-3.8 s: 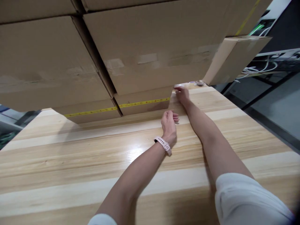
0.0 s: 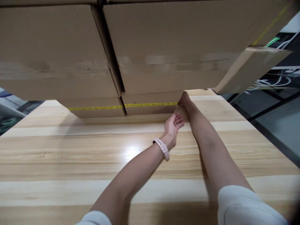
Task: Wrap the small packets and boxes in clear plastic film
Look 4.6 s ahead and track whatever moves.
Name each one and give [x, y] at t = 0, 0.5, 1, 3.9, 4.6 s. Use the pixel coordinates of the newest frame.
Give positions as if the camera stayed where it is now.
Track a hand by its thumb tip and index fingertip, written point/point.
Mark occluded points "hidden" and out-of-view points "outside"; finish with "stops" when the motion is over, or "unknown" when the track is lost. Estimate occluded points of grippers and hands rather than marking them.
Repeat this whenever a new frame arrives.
small red and white boxes: hidden hidden hidden [56, 144] [104, 164]
clear plastic film: hidden hidden hidden [54, 146] [108, 169]
left hand: [174, 114]/[180, 114] [174, 114]/[180, 114] [171, 112]/[179, 112] [56, 150]/[57, 143] [106, 176]/[108, 148]

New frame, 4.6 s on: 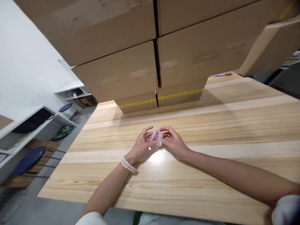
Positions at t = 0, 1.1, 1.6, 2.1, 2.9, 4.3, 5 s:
small red and white boxes: [155, 136] [148, 139] [147, 136] [140, 132] [162, 140] [161, 145] [165, 144]
clear plastic film: [158, 139] [154, 138] [158, 125] [154, 140] [172, 144] [166, 146] [176, 145]
left hand: [160, 142]/[153, 127] [150, 138]/[151, 131] [149, 136]/[149, 129] [140, 130]/[139, 128] [143, 129]/[145, 133] [157, 147]/[159, 137] [159, 150]/[157, 151]
right hand: [159, 140]/[160, 130] [157, 139]/[154, 131] [172, 116]/[173, 117] [189, 165]/[182, 167] [164, 144]/[163, 142] [177, 144]/[173, 143] [197, 147]/[194, 144]

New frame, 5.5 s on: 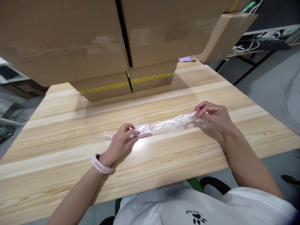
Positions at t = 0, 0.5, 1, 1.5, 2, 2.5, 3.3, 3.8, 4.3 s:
small red and white boxes: [142, 131] [143, 131] [147, 132] [149, 125] [153, 120] [150, 125] [142, 130] [147, 126] [148, 121]
clear plastic film: [157, 128] [153, 129] [155, 129] [155, 127] [161, 123] [158, 126] [141, 134] [141, 125] [137, 116]
left hand: [136, 137]/[139, 133] [139, 137]/[139, 134] [141, 140]/[141, 127] [108, 122]/[109, 125] [114, 122]/[113, 127] [136, 131]/[131, 133] [138, 133]/[140, 130] [133, 131]/[132, 134] [134, 133]/[137, 129]
right hand: [197, 112]/[201, 116] [171, 124]/[170, 126] [154, 136]/[149, 124] [147, 130]/[144, 121] [149, 122]/[149, 115] [147, 128]/[145, 121] [142, 128]/[139, 125] [144, 123]/[143, 126] [149, 113]/[144, 116]

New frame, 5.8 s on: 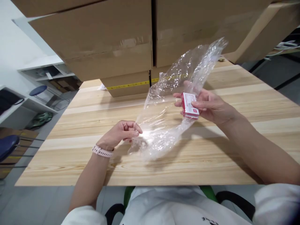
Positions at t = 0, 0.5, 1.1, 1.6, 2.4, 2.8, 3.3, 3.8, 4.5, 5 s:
small red and white boxes: [190, 105] [176, 127] [169, 124] [169, 124] [171, 123] [183, 124] [179, 129] stops
clear plastic film: [171, 109] [163, 144] [155, 140] [157, 141] [154, 143] [161, 143] [160, 142] [158, 137] [157, 145] [154, 147]
left hand: [142, 131]/[139, 131] [147, 134]/[147, 126] [146, 125]/[140, 120] [145, 125]/[141, 119] [143, 131]/[146, 121] [141, 130]/[144, 118] [139, 129]/[141, 117] [137, 142]/[132, 125] [133, 159]/[127, 141] [123, 155]/[123, 143]
right hand: [189, 104]/[183, 84] [175, 128]/[166, 118] [171, 122]/[166, 112] [184, 155]/[181, 158] [167, 130]/[168, 126] [182, 125]/[183, 123] [180, 141]/[177, 140] [169, 174]/[162, 170] [184, 184]/[180, 154] [169, 160]/[167, 160]

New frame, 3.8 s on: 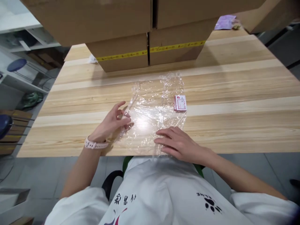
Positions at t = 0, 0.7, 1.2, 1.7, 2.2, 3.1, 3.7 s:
clear plastic film: [154, 114] [152, 121] [149, 123] [161, 126] [161, 127] [164, 127] [164, 121]
left hand: [133, 119]/[127, 102] [128, 133]/[122, 117] [119, 131]/[119, 120] [114, 134]/[114, 126] [165, 123]/[161, 99] [145, 84]/[140, 88] [138, 79]/[130, 87]
right hand: [162, 146]/[156, 143] [176, 152]/[174, 127] [163, 134]/[162, 134] [224, 121]/[219, 115] [181, 99]/[180, 103] [184, 80]/[182, 86] [196, 76]/[198, 80]

